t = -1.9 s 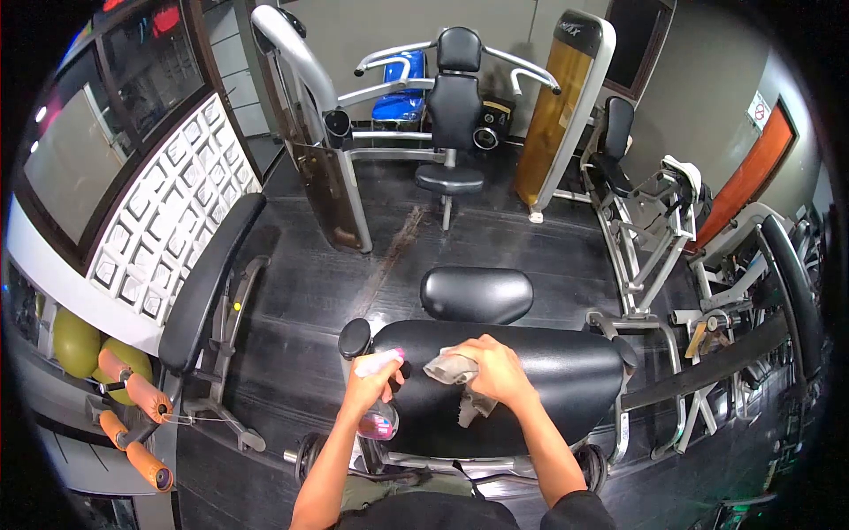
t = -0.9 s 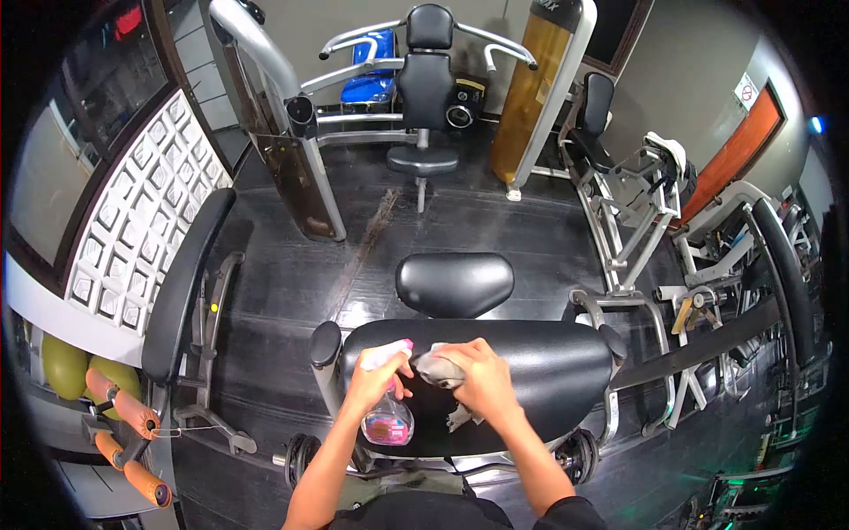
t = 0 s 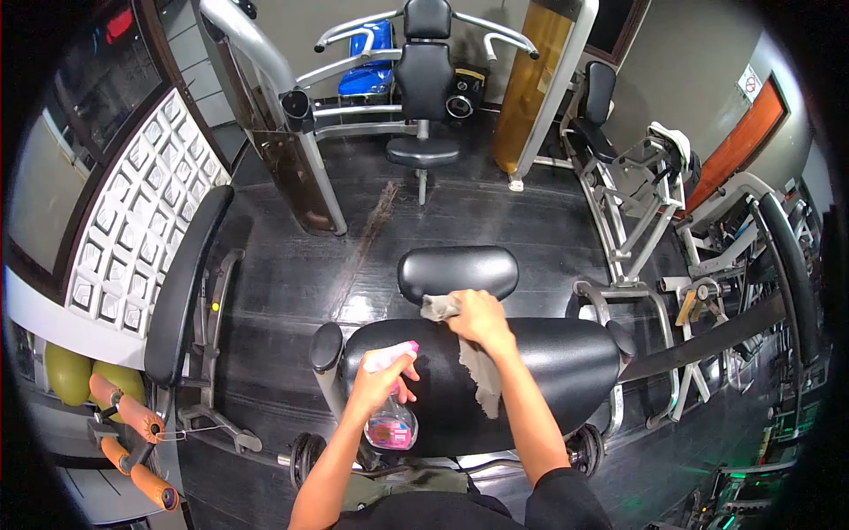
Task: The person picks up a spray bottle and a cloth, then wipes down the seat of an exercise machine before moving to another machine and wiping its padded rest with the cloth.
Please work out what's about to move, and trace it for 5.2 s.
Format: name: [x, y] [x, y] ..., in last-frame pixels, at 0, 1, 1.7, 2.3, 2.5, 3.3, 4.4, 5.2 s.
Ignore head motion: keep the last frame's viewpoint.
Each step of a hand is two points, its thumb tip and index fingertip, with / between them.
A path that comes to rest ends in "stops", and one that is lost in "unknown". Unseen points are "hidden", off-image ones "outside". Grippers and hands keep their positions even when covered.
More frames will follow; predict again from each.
clear spray bottle with pink nozzle: [391, 404] [392, 402] [393, 401] [425, 402] stops
gray cleaning cloth: [467, 342] [489, 361] [475, 376] [484, 370] [512, 364] [484, 345] [495, 362] [523, 379]
left hand: [410, 356]/[413, 368] [408, 353]/[415, 361] [409, 353]/[416, 349] [454, 356]/[460, 350] [446, 357]/[455, 358] [444, 354]/[449, 368] [447, 350]/[453, 358] [455, 351]/[459, 362]
right hand: [458, 319]/[449, 303] [503, 361]/[490, 336] [494, 383]/[479, 358] [494, 370]/[476, 346] [525, 354]/[510, 332] [485, 327]/[468, 306] [507, 361]/[492, 337] [526, 383]/[531, 361]

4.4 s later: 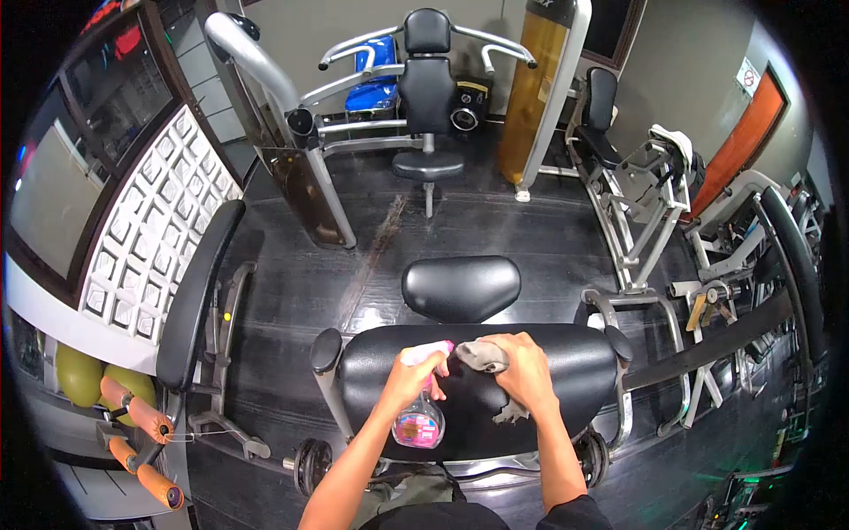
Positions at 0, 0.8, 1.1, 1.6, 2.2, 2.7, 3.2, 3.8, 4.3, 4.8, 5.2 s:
clear spray bottle with pink nozzle: [419, 403] [420, 403] [422, 405] [420, 403] [454, 413] [457, 406] [457, 408] [462, 405] [460, 397] stops
gray cleaning cloth: [488, 366] [516, 383] [538, 436] [544, 467] [575, 407] [523, 360] [527, 361] [522, 364] [530, 357] [520, 342] [540, 342]
left hand: [441, 354]/[448, 363] [449, 355]/[453, 366] [453, 357]/[453, 373] [453, 353]/[451, 368] [492, 363]/[494, 368] [480, 353]/[484, 356] [485, 360]/[481, 356] [478, 355]/[482, 362] [481, 344]/[486, 348] stops
right hand: [500, 365]/[485, 342] [519, 387]/[523, 365] [547, 419]/[560, 399] [554, 453]/[569, 430] [570, 401]/[571, 384] [527, 362]/[523, 343] [530, 357]/[521, 338] [525, 362]/[510, 345] [524, 341]/[515, 326] [511, 332]/[500, 315] [522, 323]/[516, 311]

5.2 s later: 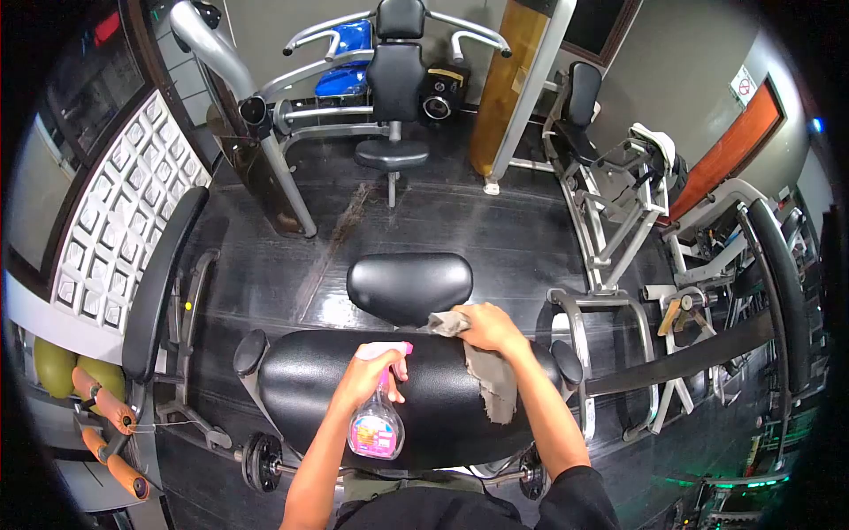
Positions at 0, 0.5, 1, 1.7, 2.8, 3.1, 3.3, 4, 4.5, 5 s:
clear spray bottle with pink nozzle: [377, 409] [377, 408] [377, 405] [399, 414] [400, 417] [400, 416] [401, 416] [403, 419] [423, 416] [423, 414]
gray cleaning cloth: [478, 354] [486, 363] [490, 381] [458, 358] [478, 350] [498, 349] [475, 347] [540, 368] [534, 382] [521, 388]
left hand: [400, 355]/[411, 356] [398, 352]/[409, 350] [396, 352]/[408, 349] [421, 358]/[431, 359] [419, 361]/[428, 365] [418, 361]/[426, 367] [418, 359]/[424, 368] [447, 362]/[440, 383] [469, 360]/[464, 375] [452, 348]/[454, 363]
right hand: [458, 332]/[453, 318] [493, 358]/[484, 342] [501, 390]/[488, 369] [472, 366]/[462, 345] [470, 341]/[461, 325] [484, 339]/[475, 323] [459, 335]/[450, 322] [538, 381]/[536, 357] [535, 383]/[536, 360] [517, 382]/[508, 366]

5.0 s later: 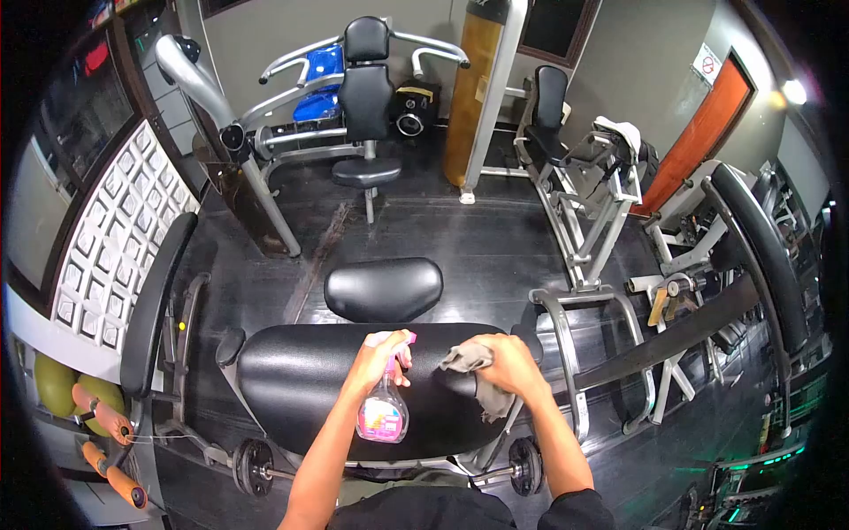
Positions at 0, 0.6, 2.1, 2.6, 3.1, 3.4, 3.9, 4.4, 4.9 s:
clear spray bottle with pink nozzle: [383, 396] [384, 393] [384, 393] [385, 392] [385, 392] [385, 392] [403, 401] [422, 394] [423, 394]
gray cleaning cloth: [478, 368] [485, 358] [474, 343] [472, 342] [465, 357] [480, 347] [495, 349] [507, 341] [505, 346]
left hand: [406, 331]/[411, 347] [404, 328]/[410, 347] [398, 325]/[407, 349] [398, 324]/[408, 345] [400, 325]/[410, 339] [401, 325]/[409, 340] [428, 342]/[432, 358] [452, 336]/[451, 356] [443, 330]/[447, 349]
right hand: [473, 362]/[463, 347] [482, 347]/[473, 331] [473, 340]/[458, 325] [479, 336]/[463, 321] [482, 359]/[465, 344] [494, 356]/[485, 337] [508, 358]/[500, 338] [518, 352]/[511, 330] [517, 351]/[505, 332]

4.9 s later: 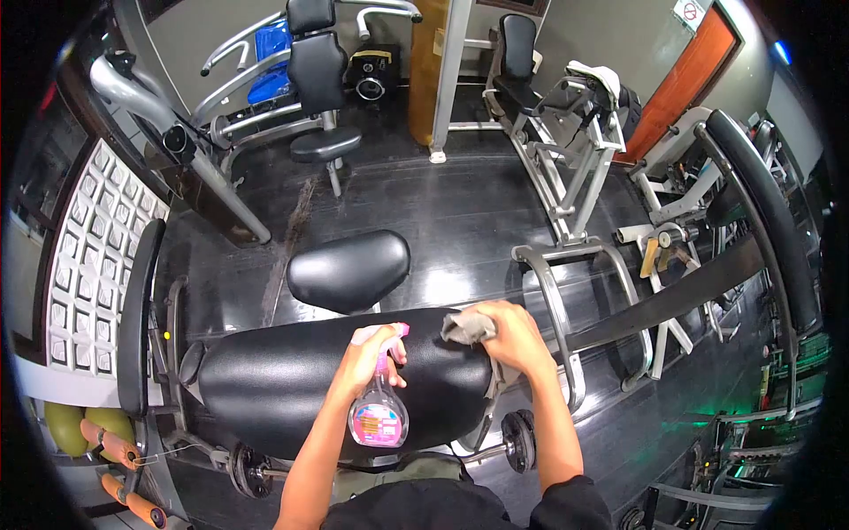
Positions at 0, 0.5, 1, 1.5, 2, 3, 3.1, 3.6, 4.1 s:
clear spray bottle with pink nozzle: [379, 396] [379, 395] [378, 395] [378, 391] [396, 429] [385, 417] [385, 418] [387, 414] [348, 426]
gray cleaning cloth: [471, 331] [481, 338] [463, 318] [478, 355] [517, 394] [471, 392] [475, 383] [460, 401] [437, 391]
left hand: [394, 322]/[404, 341] [392, 322]/[403, 342] [391, 322]/[400, 343] [390, 317]/[401, 332] [441, 379]/[429, 399] [417, 379]/[416, 383] [422, 383]/[418, 385] [411, 368]/[412, 374] [366, 380]/[373, 377]
right hand: [486, 336]/[469, 315] [485, 339]/[469, 320] [481, 328]/[468, 308] [487, 363]/[480, 338] [507, 398]/[518, 382] [478, 402]/[472, 384] [480, 393]/[476, 372] [469, 413]/[460, 395] [448, 402]/[433, 384]

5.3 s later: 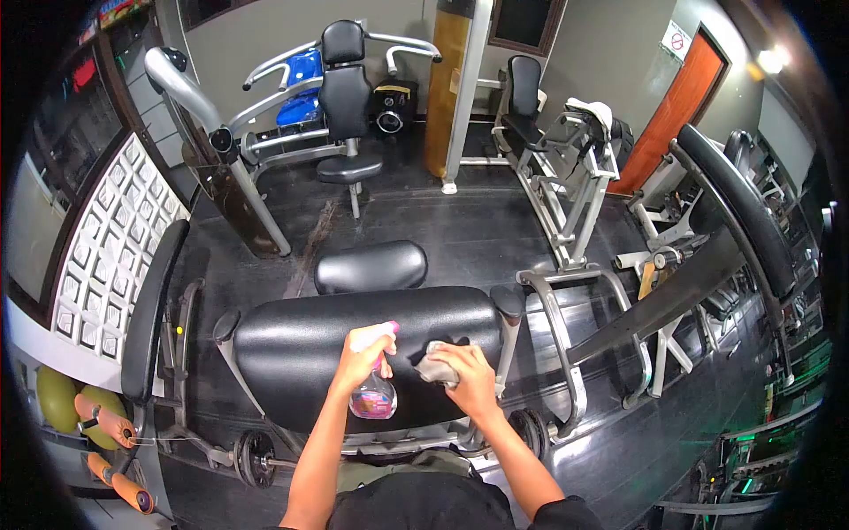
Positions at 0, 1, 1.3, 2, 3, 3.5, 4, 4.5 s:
clear spray bottle with pink nozzle: [373, 379] [368, 385] [343, 397] [335, 391] [335, 393] [322, 400] [283, 391] [286, 394]
gray cleaning cloth: [436, 364] [429, 330] [443, 356] [427, 334] [407, 341] [384, 363] [366, 365] [387, 342]
left hand: [389, 341]/[394, 344] [393, 349]/[398, 347] [362, 374]/[363, 373] [348, 357]/[356, 357] [350, 357]/[354, 364] [320, 367]/[326, 361] [292, 354]/[300, 357] [305, 362]/[314, 360]
right hand: [448, 377]/[434, 354] [439, 336]/[431, 315] [452, 370]/[438, 348] [433, 343]/[421, 320] [413, 349]/[407, 328] [396, 376]/[376, 356] [377, 375]/[358, 355] [391, 351]/[385, 328]

